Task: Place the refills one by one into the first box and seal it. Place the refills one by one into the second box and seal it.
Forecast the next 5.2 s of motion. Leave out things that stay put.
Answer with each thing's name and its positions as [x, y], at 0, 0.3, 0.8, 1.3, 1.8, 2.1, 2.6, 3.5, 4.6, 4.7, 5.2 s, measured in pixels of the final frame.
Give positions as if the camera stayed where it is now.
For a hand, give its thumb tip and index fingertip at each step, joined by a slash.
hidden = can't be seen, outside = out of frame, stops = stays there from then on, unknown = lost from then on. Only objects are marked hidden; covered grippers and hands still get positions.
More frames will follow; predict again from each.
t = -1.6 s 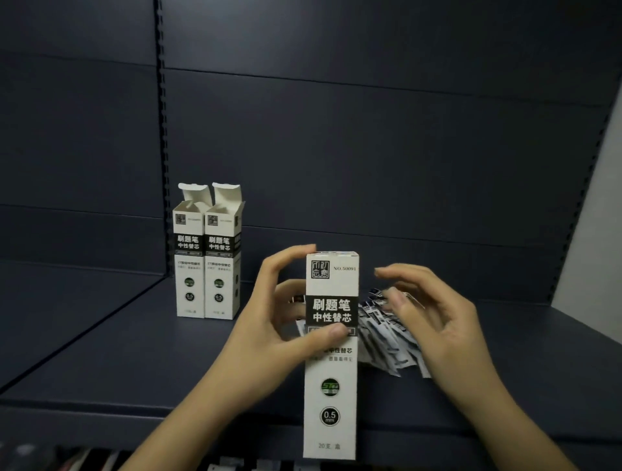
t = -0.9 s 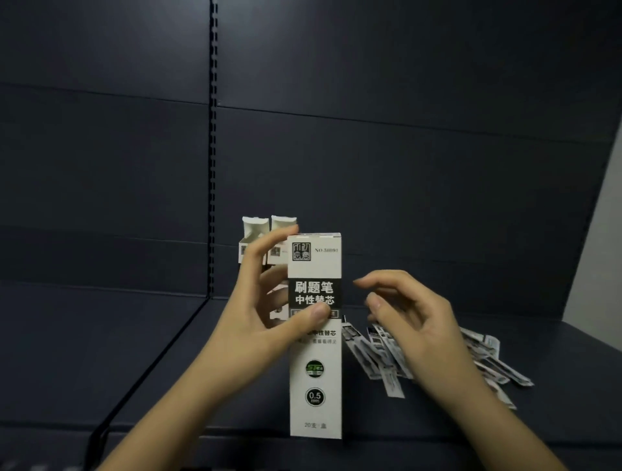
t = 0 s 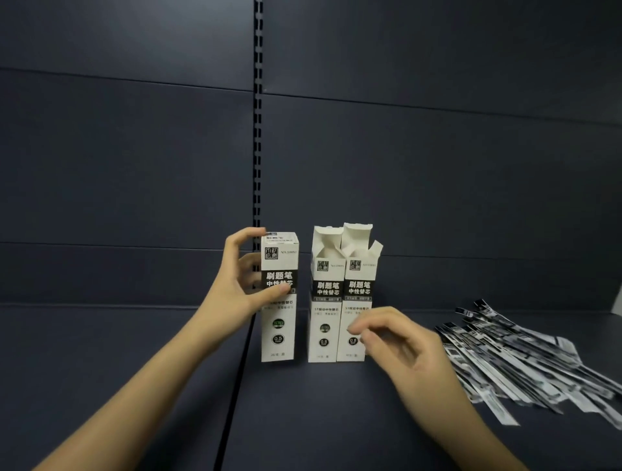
closed white refill box: [279, 297] [282, 297] [295, 306] stops
open white refill box: [326, 304] [326, 304] [326, 304] [326, 304] [334, 302] [339, 292] [409, 365] outside [581, 313] [576, 311] [569, 303]
pen refill in sleeve: hidden hidden hidden hidden hidden hidden hidden hidden [538, 335] [533, 336] [546, 315]
left hand: [287, 288]/[268, 234] [289, 291]/[272, 240] [301, 301]/[287, 247] [328, 259]/[309, 222] [332, 279]/[330, 229] [333, 265]/[333, 213] [367, 308]/[358, 271] [527, 319]/[521, 280] [527, 296]/[502, 255] [525, 296]/[501, 257] [536, 312]/[497, 264]
right hand: [361, 334]/[350, 338] [366, 331]/[356, 332] [364, 339]/[357, 341] [389, 339]/[382, 341] [415, 352]/[411, 356] [420, 361]/[416, 368] [476, 416]/[471, 422] [601, 391]/[614, 401] [524, 324]/[532, 326] [519, 331]/[526, 332] [541, 321]/[539, 314]

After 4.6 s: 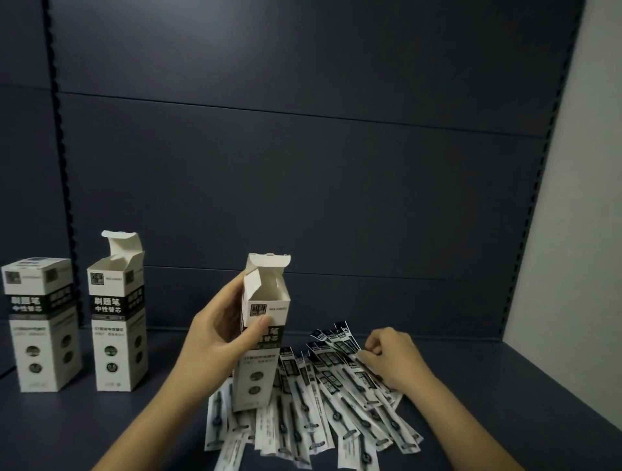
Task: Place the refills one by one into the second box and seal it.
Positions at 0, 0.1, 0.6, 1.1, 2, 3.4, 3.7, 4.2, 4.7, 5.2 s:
open white refill box: [260, 345] [258, 342] [256, 333] [250, 331] [221, 327] [228, 335] [226, 334] [225, 336] [225, 332] [226, 331]
pen refill in sleeve: [369, 365] [366, 366] [351, 343] [349, 300] [262, 318] hidden hidden hidden hidden hidden
pen refill in sleeve: hidden hidden hidden hidden hidden [358, 380] [353, 363] [339, 320] [309, 298] [259, 318]
left hand: [272, 320]/[262, 271] [270, 321]/[260, 274] [273, 341]/[253, 281] [266, 352]/[256, 291] [243, 352]/[232, 292] [250, 360]/[235, 300] [246, 361]/[232, 297] [245, 362]/[243, 301] [244, 362]/[238, 298] [248, 360]/[237, 297]
right hand: [356, 351]/[367, 355] [353, 360]/[363, 361] [349, 350]/[344, 342] [317, 319]/[325, 308] [266, 321]/[260, 309] [337, 371]/[349, 366] [345, 359]/[342, 354] [309, 341]/[309, 328] [285, 314]/[280, 311] [269, 317]/[263, 309]

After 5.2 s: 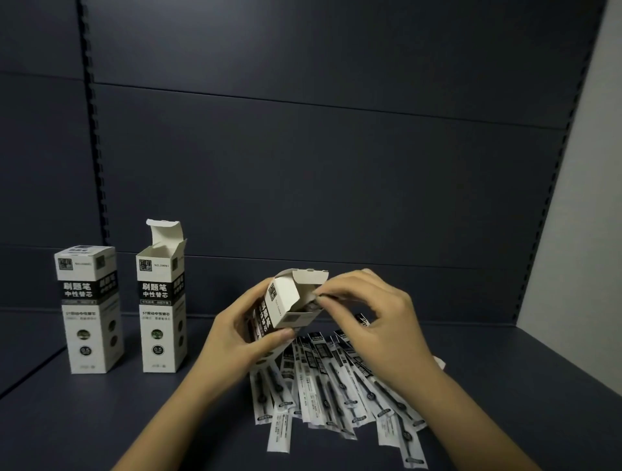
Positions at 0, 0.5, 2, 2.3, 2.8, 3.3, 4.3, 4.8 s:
pen refill in sleeve: hidden hidden [401, 352] [370, 319] [353, 266] [328, 274] [299, 299] hidden
right hand: [321, 298]/[316, 291] [305, 319]/[296, 310] [399, 353]/[400, 351] [363, 320]/[366, 309] [352, 261]/[368, 246] [338, 266]/[352, 255] [303, 303]/[300, 292] [320, 310]/[309, 290]

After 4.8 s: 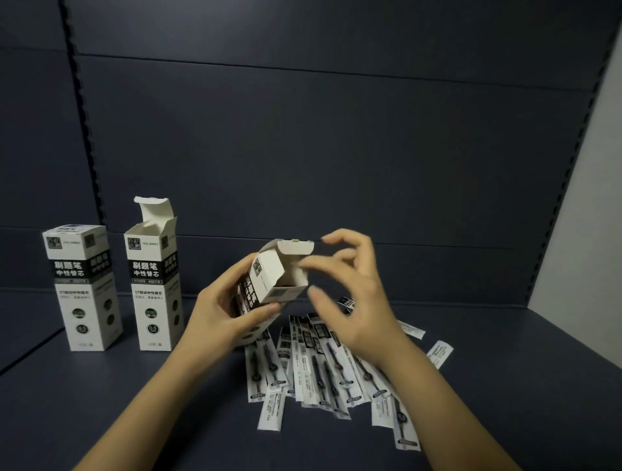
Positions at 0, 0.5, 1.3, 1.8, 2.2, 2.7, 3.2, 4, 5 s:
pen refill in sleeve: hidden hidden [330, 284] [379, 246] [337, 275] [305, 288] hidden hidden hidden
left hand: [280, 311]/[273, 253] [280, 312]/[268, 252] [279, 311]/[268, 256] [282, 316]/[276, 260] [286, 314]/[276, 259] [287, 314]/[277, 260] [288, 319]/[282, 265] [282, 312]/[267, 256] [279, 314]/[266, 255]
right hand: [311, 289]/[300, 268] [322, 335]/[342, 332] [320, 295]/[320, 287] [364, 251]/[358, 251] [328, 277]/[325, 273] [311, 289]/[310, 281] [307, 288]/[301, 279] [340, 274]/[333, 277] [295, 345]/[317, 339]

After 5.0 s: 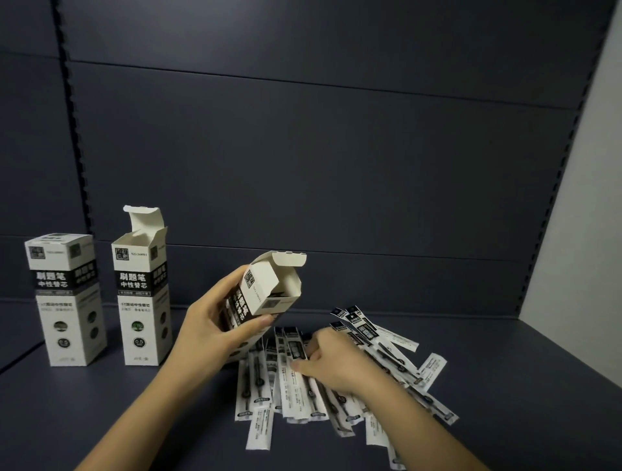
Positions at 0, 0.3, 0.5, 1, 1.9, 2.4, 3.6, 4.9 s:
pen refill in sleeve: [307, 374] [313, 359] [315, 324] [352, 271] [313, 282] [294, 295] hidden hidden
pen refill in sleeve: hidden hidden hidden hidden hidden hidden [347, 371] [337, 294]
right hand: [287, 359]/[309, 352] [298, 346]/[310, 340] [305, 324]/[306, 316] [360, 264]/[349, 274] [313, 285]/[305, 269] [295, 297]/[281, 294] [330, 365]/[340, 359] [320, 309]/[322, 290]

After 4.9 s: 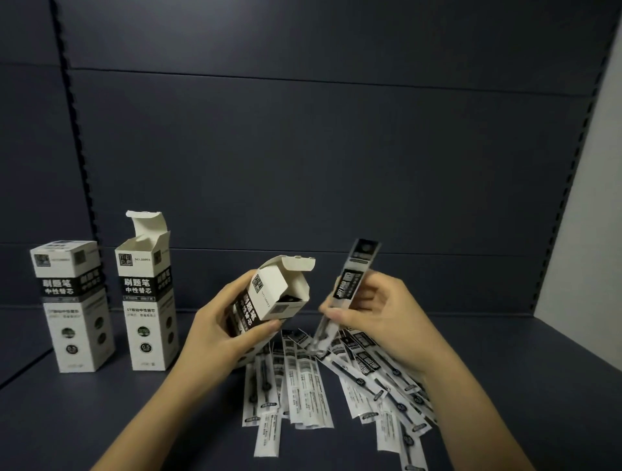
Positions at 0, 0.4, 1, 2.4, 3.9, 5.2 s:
pen refill in sleeve: [343, 296] [364, 271] [347, 282] hidden hidden hidden
pen refill in sleeve: [340, 367] [340, 367] [340, 367] hidden [331, 308] [344, 282]
right hand: [326, 311]/[328, 292] [368, 263]/[355, 263] [344, 279]/[329, 293] [293, 323]/[277, 296] [323, 316]/[328, 317] [335, 281]/[326, 301]

